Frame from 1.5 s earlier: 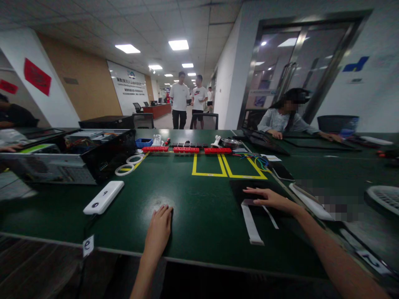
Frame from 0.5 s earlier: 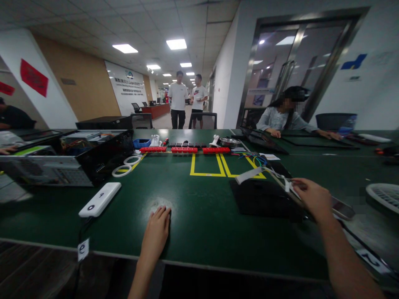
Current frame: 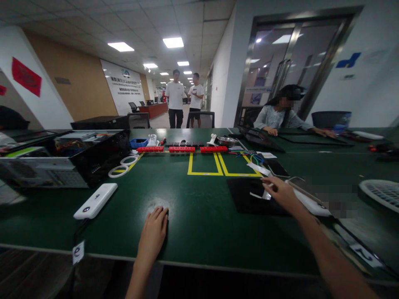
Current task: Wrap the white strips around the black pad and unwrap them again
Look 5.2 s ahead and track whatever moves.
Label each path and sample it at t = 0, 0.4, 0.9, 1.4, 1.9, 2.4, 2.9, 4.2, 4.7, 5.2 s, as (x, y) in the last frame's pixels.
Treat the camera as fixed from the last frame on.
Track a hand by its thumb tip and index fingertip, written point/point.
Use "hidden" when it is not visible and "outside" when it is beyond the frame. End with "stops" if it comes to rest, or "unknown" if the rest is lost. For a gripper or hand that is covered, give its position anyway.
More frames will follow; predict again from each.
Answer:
black pad: (259, 197) (259, 197) (255, 197) (223, 205) (203, 218) (199, 209) stops
white ribbon cable strips: (265, 179) (269, 180) (269, 180) (269, 180) (269, 180) (261, 179) hidden (195, 210) stops
left hand: (165, 216)/(168, 209) (165, 216)/(168, 209) (166, 217)/(168, 209) (168, 218)/(169, 209) (182, 234)/(185, 215) (183, 231)/(184, 212) (185, 222)/(185, 206) (200, 237)/(193, 212) (205, 237)/(194, 213) (175, 220)/(174, 203)
right hand: (265, 183)/(261, 180) (265, 186)/(266, 187) (251, 203)/(249, 188) (216, 213)/(217, 193) (195, 223)/(199, 201) (251, 186)/(257, 176) unknown

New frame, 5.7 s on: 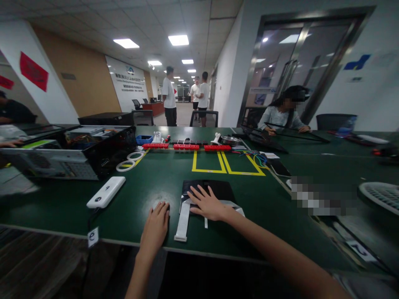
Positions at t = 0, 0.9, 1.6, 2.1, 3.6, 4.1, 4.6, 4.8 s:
black pad: (209, 197) (265, 197) (269, 196) (269, 196) (219, 198) (208, 199) stops
white ribbon cable strips: (203, 203) (263, 196) (264, 195) (279, 174) stops
left hand: (167, 212)/(170, 204) (168, 212)/(170, 205) (168, 213)/(170, 204) (169, 212)/(170, 205) (170, 213)/(171, 205) (176, 220)/(186, 209) stops
right hand: (189, 210)/(187, 194) (256, 199)/(247, 185) (283, 204)/(273, 195) (295, 184)/(298, 178) (209, 206)/(216, 189) (205, 201)/(206, 190) (282, 190)/(280, 177) (289, 191)/(283, 182)

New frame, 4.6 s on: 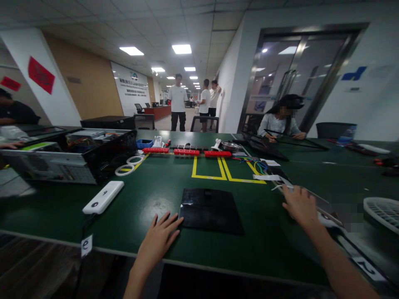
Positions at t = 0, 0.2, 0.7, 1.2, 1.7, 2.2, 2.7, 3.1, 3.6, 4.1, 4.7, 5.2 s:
black pad: (210, 210) (210, 210) (210, 210) (210, 210) (210, 210) (210, 210) (210, 210) (210, 210) (210, 210) (210, 210) (211, 209) (243, 204)
white ribbon cable strips: (282, 182) (282, 182) (282, 180) (217, 195) (202, 213) (204, 213) (204, 213) (204, 213) (206, 214) (207, 215) (200, 217) (236, 207)
left hand: (177, 231)/(184, 218) (177, 231)/(183, 218) (177, 231)/(183, 218) (176, 229)/(182, 219) (178, 226)/(184, 215) (211, 242)/(208, 215) unknown
right hand: (284, 199)/(281, 186) (291, 200)/(284, 191) (296, 192)/(288, 190) (246, 197)/(233, 192) (224, 215)/(213, 212) (220, 219)/(211, 214) (220, 220)/(211, 216) (223, 234)/(212, 216) (226, 252)/(216, 218) (224, 244)/(215, 218) (188, 234)/(181, 208) (236, 223)/(224, 199)

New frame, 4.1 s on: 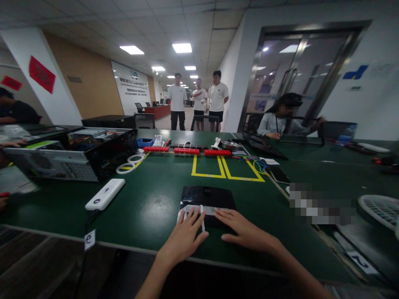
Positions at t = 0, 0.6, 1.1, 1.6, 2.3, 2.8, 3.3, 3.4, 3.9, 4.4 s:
black pad: (209, 206) (209, 206) (241, 200) (260, 200) (261, 200) (261, 200) (261, 200) (261, 200) (259, 200) (220, 202)
white ribbon cable strips: (205, 211) (199, 213) (234, 204) (253, 201) (255, 193) (270, 173) (265, 177) stops
left hand: (206, 233)/(206, 210) (161, 216)/(164, 207) unknown
right hand: (222, 238)/(213, 214) (188, 230)/(181, 205) (234, 219)/(223, 195) (255, 208)/(247, 191) (280, 200)/(268, 194) (282, 180)/(286, 176) (248, 200)/(246, 181) (252, 208)/(248, 183) (260, 214)/(253, 191) (217, 218)/(218, 196)

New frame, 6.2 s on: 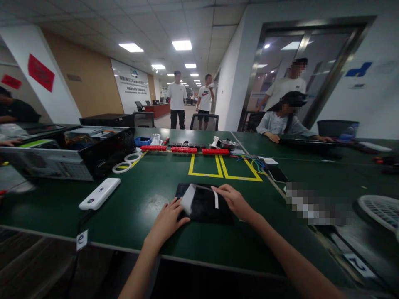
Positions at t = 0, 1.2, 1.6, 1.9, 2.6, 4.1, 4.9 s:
white ribbon cable strips: (206, 189) (195, 205) (194, 205) (194, 205) (193, 206) (193, 206) (256, 197)
left hand: (187, 219)/(187, 202) (193, 226)/(192, 207) (193, 227)/(192, 209) (192, 226)/(192, 209) (164, 211)/(166, 201) (160, 215)/(161, 206) (160, 216)/(161, 206)
right hand: (226, 195)/(212, 188) (205, 211)/(194, 207) (204, 219)/(192, 210) (203, 237)/(192, 211) (202, 202)/(194, 193) (262, 187)/(260, 186) (274, 208)/(268, 203)

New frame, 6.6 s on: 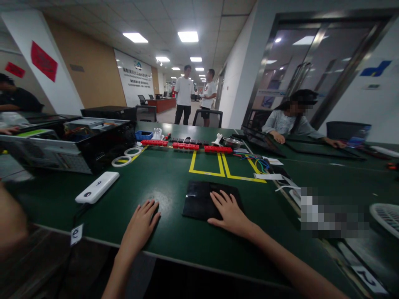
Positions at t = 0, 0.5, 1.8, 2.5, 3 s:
white ribbon cable strips: (285, 182) (285, 182) (284, 181) (197, 204) (197, 208)
left hand: (158, 213)/(160, 203) (159, 214)/(160, 203) (184, 219)/(187, 206) (172, 207)/(177, 198) (190, 229)/(195, 211)
right hand: (209, 220)/(210, 194) (218, 203)/(216, 186) (302, 187)/(298, 187) (217, 208)/(207, 205) (209, 219)/(203, 216)

